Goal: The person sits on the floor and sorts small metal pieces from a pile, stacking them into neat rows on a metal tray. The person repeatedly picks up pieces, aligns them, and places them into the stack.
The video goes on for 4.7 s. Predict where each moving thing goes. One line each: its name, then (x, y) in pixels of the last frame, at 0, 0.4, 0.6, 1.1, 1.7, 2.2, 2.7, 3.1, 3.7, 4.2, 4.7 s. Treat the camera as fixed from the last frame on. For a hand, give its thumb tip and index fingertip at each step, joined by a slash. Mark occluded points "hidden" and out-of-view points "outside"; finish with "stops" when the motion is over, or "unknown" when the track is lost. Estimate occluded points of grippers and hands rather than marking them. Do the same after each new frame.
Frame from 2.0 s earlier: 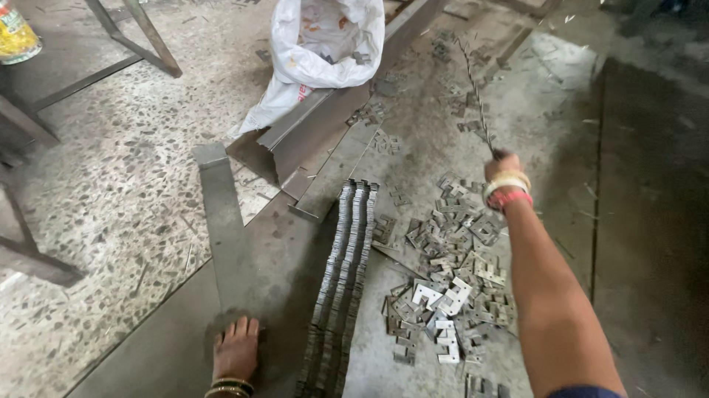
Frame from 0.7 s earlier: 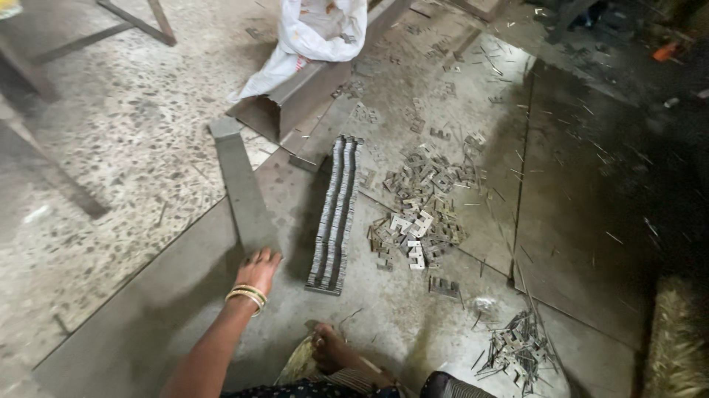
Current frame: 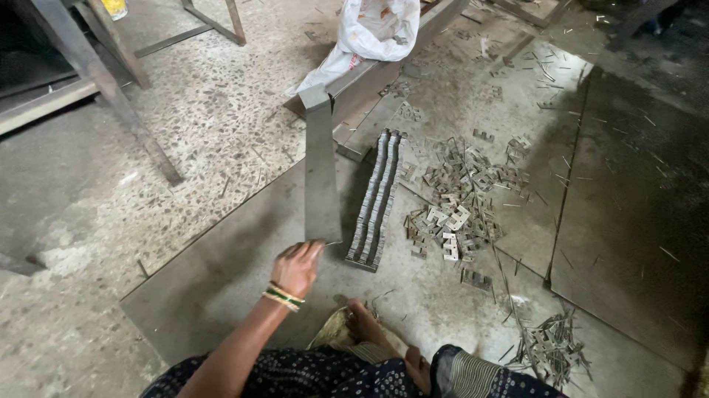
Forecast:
long flat metal tray with bent ends: (321, 168) (360, 200) (392, 190) (380, 190) (384, 188) (379, 192) (380, 191) (380, 190) (380, 188) stops
long twisted wire rod: (504, 282) (496, 279) (496, 283) (492, 275) (491, 277) (490, 272) (493, 264) (475, 271) (517, 343) (560, 280) (517, 288)
left hand: (315, 255)/(320, 247) (333, 286)/(347, 273) (355, 284)/(369, 274) (358, 269)/(371, 265) (360, 266)/(373, 264) (353, 267)/(359, 269) (338, 271)/(353, 263) (363, 267)/(369, 251) (348, 241)/(346, 227) (361, 264)/(363, 253) (366, 252)/(365, 244)
right hand: (343, 298)/(336, 294) (341, 296)/(336, 299) (342, 295)/(338, 302) (344, 295)/(340, 303) (342, 292)/(337, 301) (340, 292)/(340, 308) (341, 298)/(338, 307) (342, 303)/(337, 304) (354, 313)/(345, 305) (557, 326)/(559, 304) (350, 293)/(346, 306)

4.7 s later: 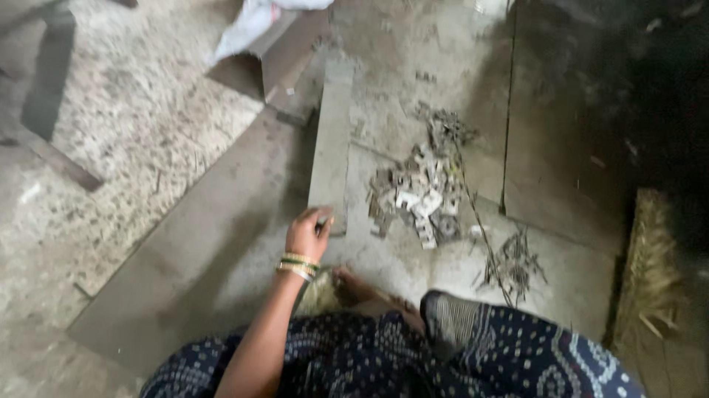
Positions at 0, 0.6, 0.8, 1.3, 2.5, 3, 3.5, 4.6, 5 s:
long flat metal tray with bent ends: (331, 146) (331, 147) (332, 147) (332, 146) (335, 146) (345, 153) stops
long twisted wire rod: (479, 221) (514, 241) (527, 249) (483, 218) hidden (545, 227) (523, 203) stops
handful of E-shaped metal pieces: hidden hidden hidden hidden hidden hidden hidden (415, 278) (389, 265)
left hand: (331, 219)/(328, 211) (331, 214)/(329, 205) (329, 217)/(327, 208) (332, 217)/(330, 208) (332, 225)/(330, 214) (359, 272)/(359, 263) (392, 265)/(393, 262) (414, 268)/(413, 269) (394, 252)/(394, 250)
right hand: (323, 262)/(322, 275) (328, 264)/(330, 279) (324, 264)/(323, 281) (325, 270)/(320, 278) (325, 262)/(324, 278) (499, 319)/(504, 320) (424, 255)/(433, 240) (438, 272)/(435, 270) (439, 243)/(432, 227)

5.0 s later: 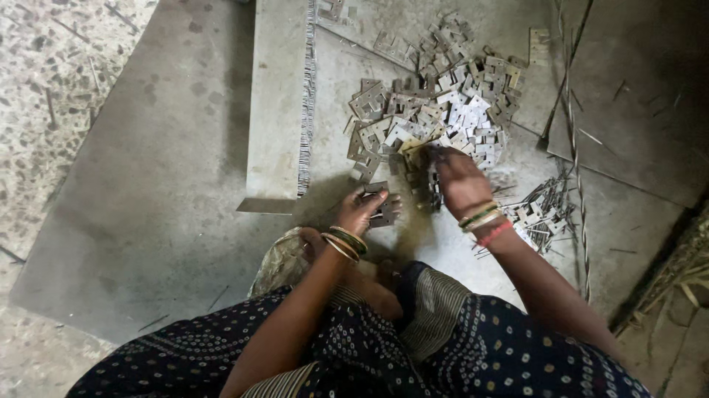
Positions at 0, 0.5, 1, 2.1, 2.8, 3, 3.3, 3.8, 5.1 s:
handful of E-shaped metal pieces: (379, 205) (374, 204) (373, 207) (360, 206) (382, 202) (375, 205) (377, 205) stops
left hand: (385, 191)/(388, 184) (379, 184)/(384, 179) (375, 176)/(376, 172) (373, 194)/(369, 179) (386, 192)/(382, 170) (383, 195)/(381, 175) (385, 191)/(382, 171) (383, 184)/(388, 177) (367, 175)/(395, 188)
right hand: (446, 177)/(440, 155) (436, 179)/(424, 156) (427, 192)/(411, 179) (407, 154)/(406, 138) (465, 203)/(462, 185) (465, 206)/(467, 184) (464, 211)/(468, 186) (463, 207)/(460, 195) (462, 191)/(460, 168)

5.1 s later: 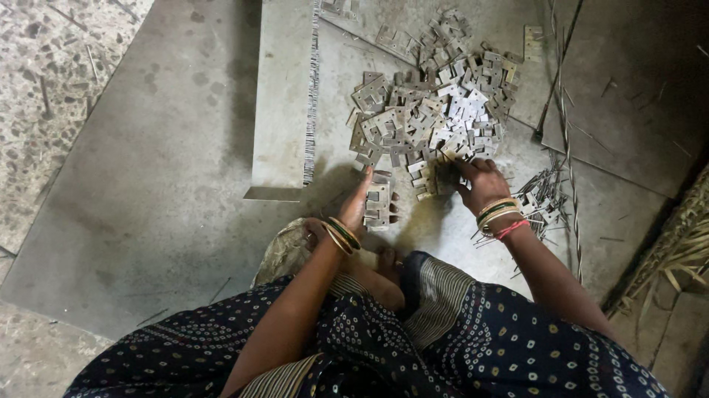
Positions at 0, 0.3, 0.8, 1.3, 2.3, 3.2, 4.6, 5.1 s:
left hand: (367, 168)/(393, 181) (366, 170)/(389, 175) (373, 169)/(398, 180) (380, 175)/(379, 174) (370, 170)/(397, 185) (392, 187)/(386, 170) (356, 180)/(374, 179) (369, 182)/(380, 181)
right hand: (458, 184)/(457, 161) (459, 168)/(460, 147) (458, 181)/(450, 163) (449, 191)/(450, 182) (423, 185)/(436, 169) (406, 201)/(415, 201) (426, 141)/(410, 120) (449, 165)/(450, 154)

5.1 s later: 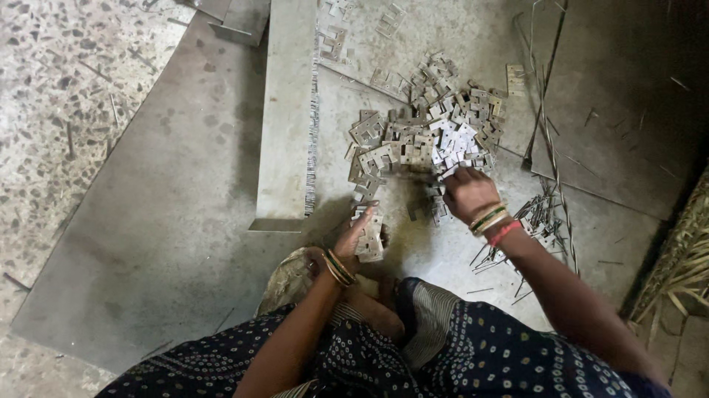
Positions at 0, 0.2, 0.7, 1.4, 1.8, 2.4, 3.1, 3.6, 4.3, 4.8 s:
handful of E-shaped metal pieces: (369, 234) (371, 230) (388, 229) (386, 229) (375, 228) (370, 236) stops
left hand: (369, 210)/(380, 209) (380, 217)/(380, 210) (400, 227)/(388, 204) (391, 225)/(398, 217) (369, 210)/(382, 208) (368, 214)/(381, 211) (374, 230)/(381, 214) (378, 226)/(385, 217) (379, 217)/(382, 213) (374, 211)/(383, 216)
right hand: (446, 192)/(446, 182) (450, 207)/(448, 203) (417, 238)/(412, 233) (446, 208)/(450, 207) (396, 254)/(392, 238) (467, 168)/(482, 159) (468, 180)/(453, 163) (467, 192)/(454, 181) (424, 216)/(426, 204) (416, 228)/(415, 214)

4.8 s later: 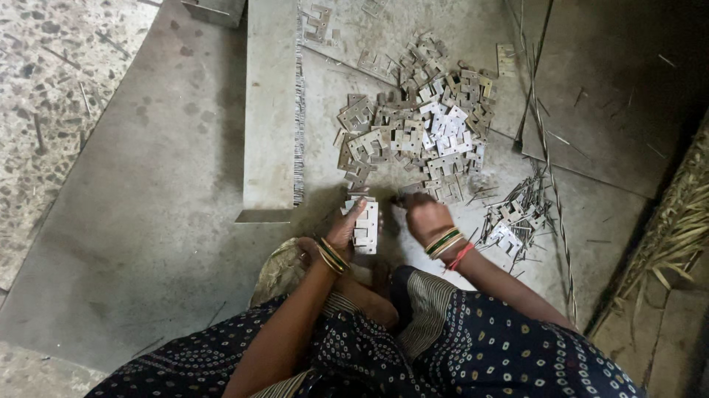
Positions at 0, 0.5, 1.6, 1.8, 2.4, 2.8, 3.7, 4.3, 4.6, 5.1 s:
handful of E-shaped metal pieces: (364, 224) (363, 223) (366, 219) (368, 222) (365, 222) (368, 222) (364, 227) (349, 234) (361, 228) (372, 217)
left hand: (365, 198)/(374, 204) (359, 197)/(372, 194) (364, 201)/(375, 200) (366, 199)/(378, 197) (364, 197)/(380, 202) (361, 196)/(377, 200) (348, 202)/(365, 199) (331, 206)/(354, 211) (343, 201)/(362, 203) (360, 197)/(368, 197)
right hand: (408, 214)/(406, 200) (448, 171)/(443, 151) (445, 212)/(434, 189) (434, 213)/(423, 197) (431, 186)/(442, 176) (413, 204)/(416, 187) (469, 151)/(480, 142) (496, 110)/(494, 97) (459, 148)/(454, 136) (418, 198)/(416, 184)

